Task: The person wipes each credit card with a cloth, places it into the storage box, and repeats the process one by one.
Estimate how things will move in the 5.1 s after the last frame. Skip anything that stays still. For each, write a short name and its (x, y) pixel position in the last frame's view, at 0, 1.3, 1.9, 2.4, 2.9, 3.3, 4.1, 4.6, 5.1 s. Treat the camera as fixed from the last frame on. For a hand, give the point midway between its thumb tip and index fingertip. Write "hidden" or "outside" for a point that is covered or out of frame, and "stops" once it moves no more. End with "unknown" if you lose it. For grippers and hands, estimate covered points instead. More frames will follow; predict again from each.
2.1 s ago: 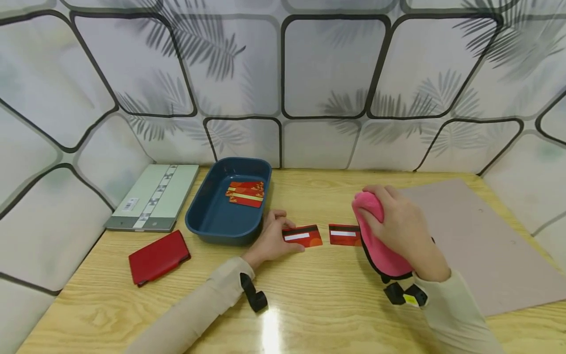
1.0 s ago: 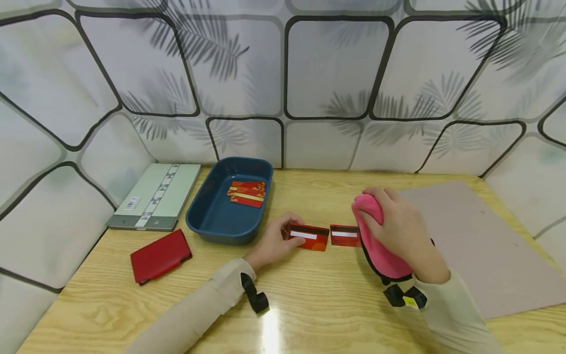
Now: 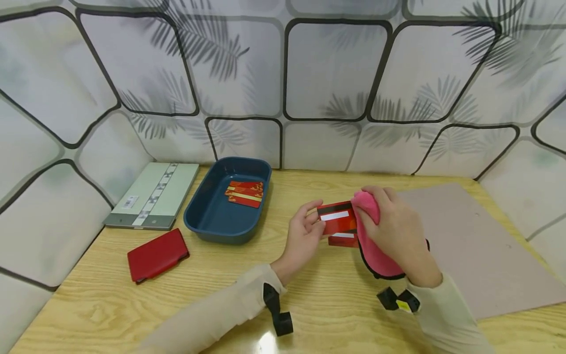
pink cloth with black trim: (380, 237) (360, 249) (369, 240) (373, 241) (358, 247) (359, 247) (374, 241) (355, 250) (362, 247)
right hand: (360, 200) (338, 215) (348, 206) (352, 204) (335, 212) (339, 212) (353, 204) (335, 216) (341, 211)

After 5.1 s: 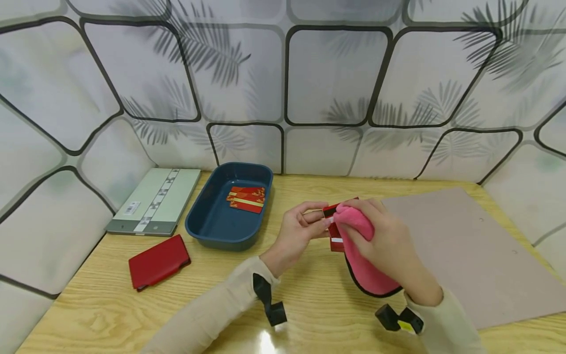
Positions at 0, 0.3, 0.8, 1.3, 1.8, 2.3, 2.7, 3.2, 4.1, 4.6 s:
pink cloth with black trim: (364, 254) (378, 246) (365, 254) (376, 246) (399, 235) (400, 234) (401, 234) (397, 236) (384, 244) (381, 246)
right hand: (343, 217) (355, 209) (344, 217) (355, 210) (381, 196) (385, 195) (385, 195) (381, 196) (363, 207) (359, 209)

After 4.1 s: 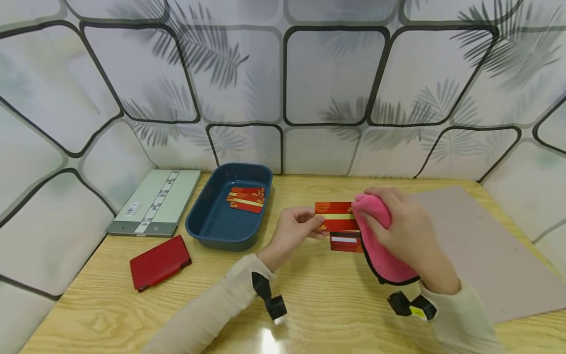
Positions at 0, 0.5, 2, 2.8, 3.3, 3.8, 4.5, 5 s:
pink cloth with black trim: (383, 242) (380, 244) (375, 247) (368, 252) (361, 257) (376, 247) (364, 252) (365, 249)
right hand: (362, 206) (358, 208) (355, 210) (346, 215) (340, 220) (357, 209) (343, 215) (347, 213)

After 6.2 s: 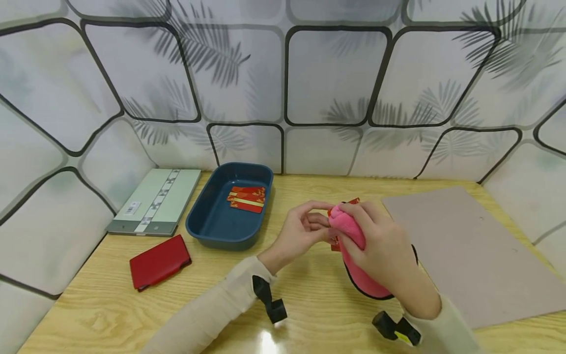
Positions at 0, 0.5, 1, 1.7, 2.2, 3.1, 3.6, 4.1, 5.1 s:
red credit card: (343, 215) (345, 220) (335, 219) (259, 179) (245, 194) stops
red credit card: (335, 247) (335, 247) (335, 247) (335, 247) (335, 247) (335, 247) (335, 247) (335, 247) (347, 237)
pink cloth with black trim: (360, 256) (377, 246) (388, 241) (385, 244) stops
left hand: (335, 219) (333, 218) (314, 215) (238, 173) (228, 183) (244, 193) (278, 206) (316, 232) (335, 236)
right hand: (339, 220) (356, 209) (370, 201) (365, 205) (363, 208) (363, 209) (368, 206) (365, 208) (363, 208)

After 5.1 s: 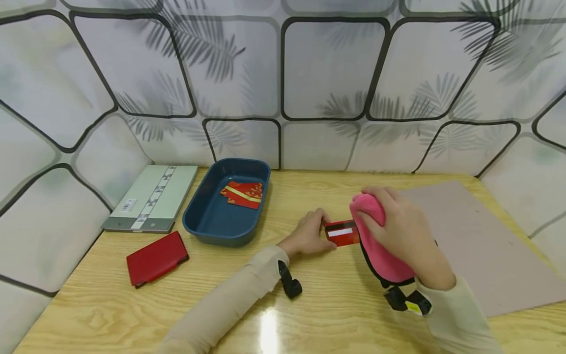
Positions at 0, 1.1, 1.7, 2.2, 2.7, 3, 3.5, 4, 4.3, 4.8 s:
red credit card: (342, 233) (350, 212) (342, 212) (334, 209) (346, 209) (344, 210) (338, 212) (347, 211) (350, 210) (342, 210)
pink cloth with black trim: (380, 241) (386, 238) (367, 241) (359, 245) (375, 234) (372, 236) (364, 244) (377, 235) (382, 232) (369, 241)
left hand: (332, 232) (340, 210) (341, 208) (339, 209) (339, 207) (339, 207) (342, 209) stops
right hand: (360, 203) (368, 200) (352, 202) (344, 207) (361, 198) (357, 200) (345, 207) (361, 199) (366, 195) (351, 205)

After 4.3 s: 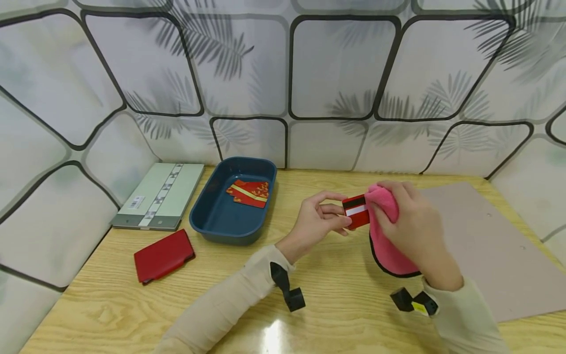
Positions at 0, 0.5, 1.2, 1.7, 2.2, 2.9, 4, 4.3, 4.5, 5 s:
red credit card: (358, 210) (350, 211) (360, 213) (354, 215) (351, 216) (360, 216) (361, 212) (359, 205) (354, 196) (348, 197)
pink cloth with black trim: (390, 233) (377, 242) (393, 236) (382, 241) (379, 243) (392, 238) (397, 235) (407, 233) (410, 230) (411, 229)
left hand: (350, 209) (351, 209) (352, 211) (353, 212) (352, 213) (352, 214) (349, 210) (344, 200) (339, 200) (332, 196)
right hand: (374, 196) (359, 205) (376, 196) (364, 204) (358, 207) (370, 200) (377, 199) (388, 193) (394, 192) (398, 189)

